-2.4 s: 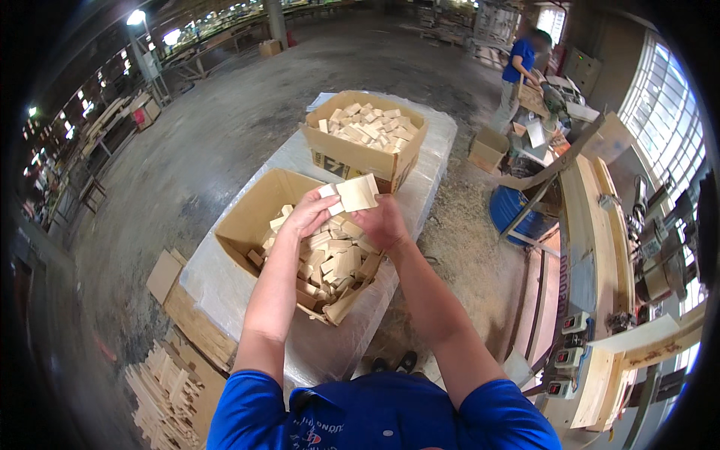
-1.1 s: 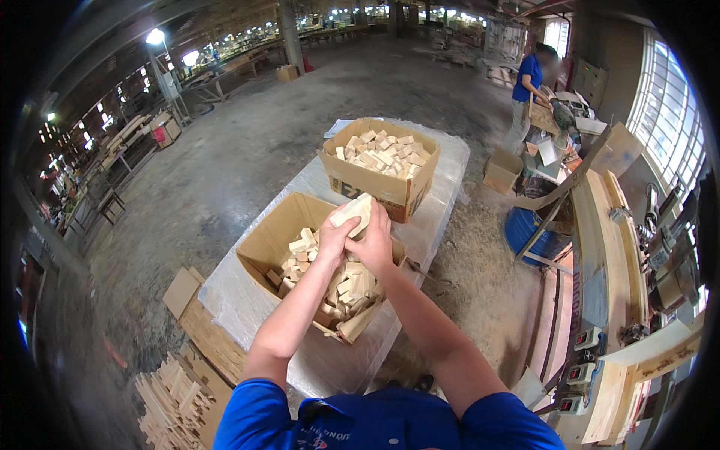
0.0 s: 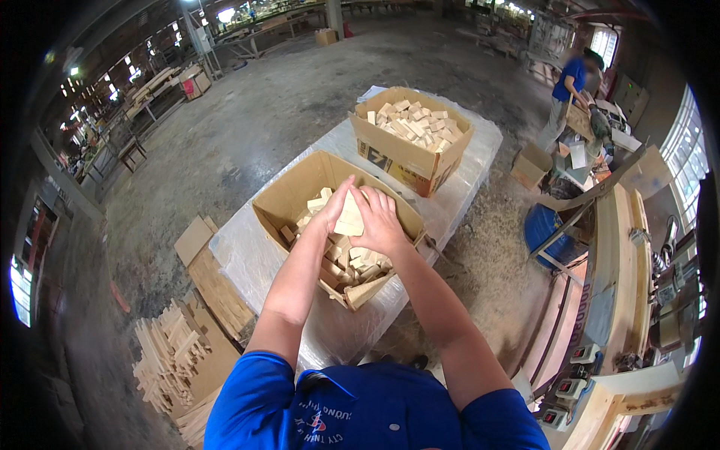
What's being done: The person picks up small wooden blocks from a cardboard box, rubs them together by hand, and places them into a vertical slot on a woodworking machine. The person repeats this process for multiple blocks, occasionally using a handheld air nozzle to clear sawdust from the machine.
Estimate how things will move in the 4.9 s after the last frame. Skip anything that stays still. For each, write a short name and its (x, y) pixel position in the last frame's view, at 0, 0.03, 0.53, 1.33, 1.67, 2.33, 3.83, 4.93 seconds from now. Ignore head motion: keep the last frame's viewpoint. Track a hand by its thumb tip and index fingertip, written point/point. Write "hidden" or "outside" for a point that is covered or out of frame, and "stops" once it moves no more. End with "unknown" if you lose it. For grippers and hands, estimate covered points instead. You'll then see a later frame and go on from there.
stack of small wooden blocks: (350, 216) (353, 214) (354, 202) (365, 207) (356, 214) (342, 217) (368, 223) hidden
left hand: (354, 173)/(365, 190) (352, 172)/(364, 189) (361, 202)/(362, 198) (372, 190)/(369, 183) (366, 192)/(368, 191) (338, 177)/(356, 194) (376, 174)/(391, 194) (511, 237)/(512, 222)
right hand: (357, 237)/(354, 186) (356, 236)/(353, 185) (352, 226)/(363, 177) (368, 227)/(368, 178) (360, 233)/(361, 183) (345, 238)/(344, 191) (383, 247)/(383, 191) unknown

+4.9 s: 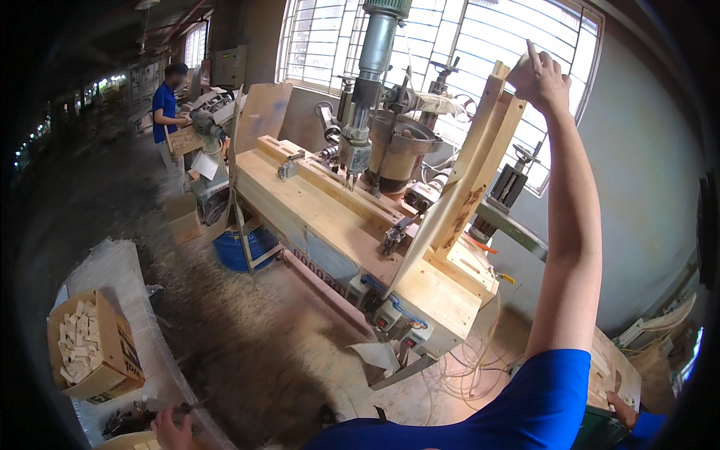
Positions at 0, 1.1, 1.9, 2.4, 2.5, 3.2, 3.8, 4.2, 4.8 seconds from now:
left hand: (185, 423)/(169, 410) (183, 387)/(168, 381) (183, 395)/(169, 387) (172, 411)/(160, 405) (171, 411)/(159, 406) (160, 436)/(151, 433) (167, 447)/(157, 443) outside outside
right hand: (523, 94)/(525, 39) (499, 74)/(483, 36) (478, 79)/(481, 46) (287, 411)/(290, 395) (287, 411)/(290, 395) unknown

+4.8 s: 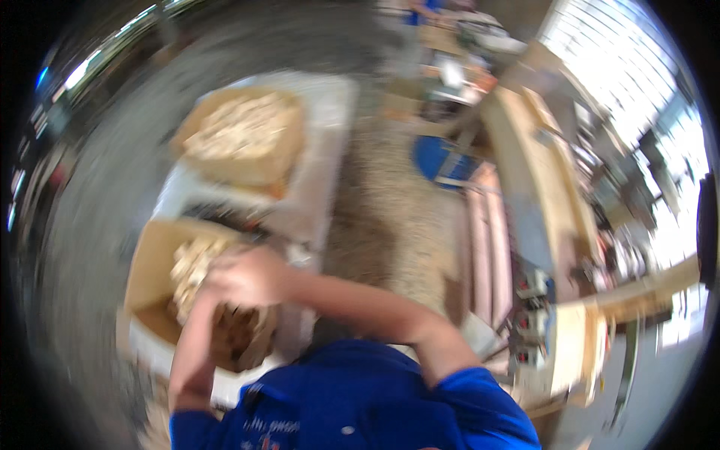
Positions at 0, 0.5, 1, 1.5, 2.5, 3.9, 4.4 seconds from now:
stack of small wooden blocks: hidden hidden hidden hidden (289, 274) (304, 286) (300, 286)
left hand: (251, 293)/(244, 268) (307, 274)/(299, 259) (324, 263)/(309, 245) (317, 260)/(298, 242) (288, 271)/(281, 254) (299, 271)/(304, 262) (296, 268)/(306, 262)
right hand: (234, 293)/(224, 280) (294, 268)/(293, 260) (310, 255)/(307, 248) (324, 259)/(325, 247) (302, 287)/(289, 256) (318, 297)/(304, 268) (312, 299)/(300, 267)

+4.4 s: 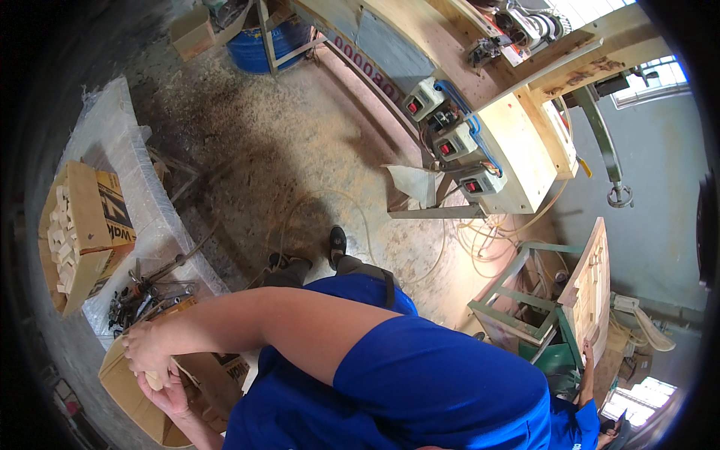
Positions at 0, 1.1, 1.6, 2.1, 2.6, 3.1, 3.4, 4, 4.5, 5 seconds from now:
stack of small wooden blocks: (154, 379) (142, 384) (138, 385) (139, 394) (127, 398) (100, 397) (98, 361) (108, 360) (146, 388) (203, 421)
left hand: (138, 370)/(140, 352) (129, 376)/(131, 364) (127, 377)/(128, 366) (127, 382)/(128, 371) (125, 383)/(117, 371) (103, 378)/(98, 367) (104, 348)/(98, 321) (130, 321)/(118, 294) (135, 390)/(145, 362) (148, 398)/(185, 375)
right hand: (169, 381)/(141, 364) (153, 389)/(125, 379) (154, 395)/(123, 387) (158, 403)/(123, 394) (142, 395)/(106, 385) (123, 405)/(89, 403) (123, 370)/(79, 369) (125, 367)/(77, 356) (176, 400)/(117, 394) (236, 434)/(177, 436)

